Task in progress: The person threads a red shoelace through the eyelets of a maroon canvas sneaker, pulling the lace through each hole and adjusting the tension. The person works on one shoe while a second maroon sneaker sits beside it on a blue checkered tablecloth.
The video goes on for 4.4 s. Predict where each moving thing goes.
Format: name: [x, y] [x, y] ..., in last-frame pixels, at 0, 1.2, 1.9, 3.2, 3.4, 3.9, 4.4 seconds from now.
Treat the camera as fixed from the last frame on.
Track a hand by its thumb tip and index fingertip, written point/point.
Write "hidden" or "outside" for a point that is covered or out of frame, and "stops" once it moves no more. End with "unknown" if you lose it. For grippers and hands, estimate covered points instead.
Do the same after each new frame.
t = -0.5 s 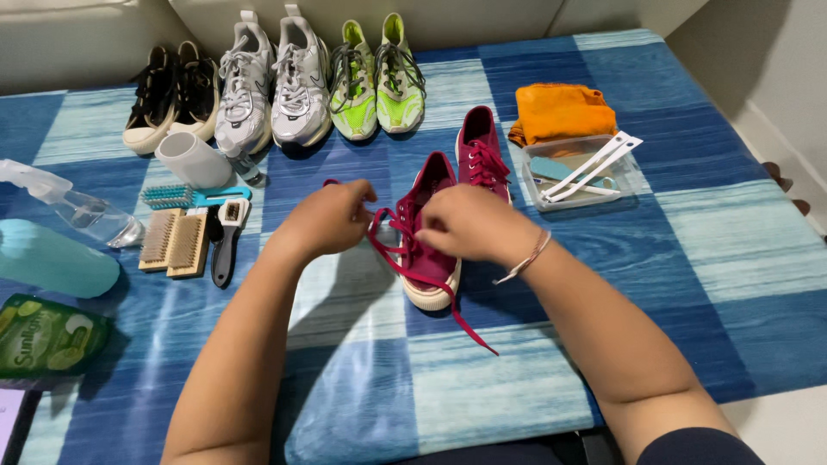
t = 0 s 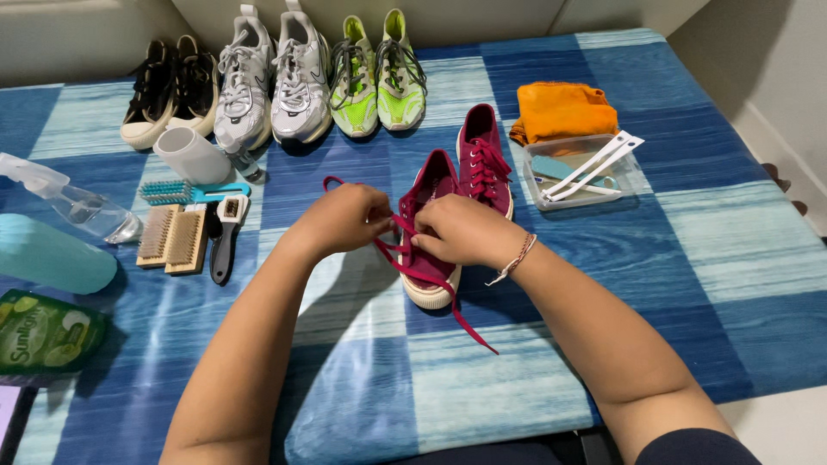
red shoelace: [394, 251] [393, 246] [369, 209] [387, 211] [401, 230] [416, 240] [485, 271]
left hand: [389, 223]/[391, 223] [413, 193]/[418, 193] [300, 120]/[315, 127] [336, 129]/[350, 133] [396, 156]/[399, 157] [428, 190]/[430, 189] [393, 247]/[389, 242]
right hand: [417, 241]/[425, 239] [408, 233]/[417, 229] [431, 270]/[437, 258] [455, 278]/[467, 276] [412, 245]/[414, 227] [423, 200]/[430, 212] [545, 246]/[586, 238]

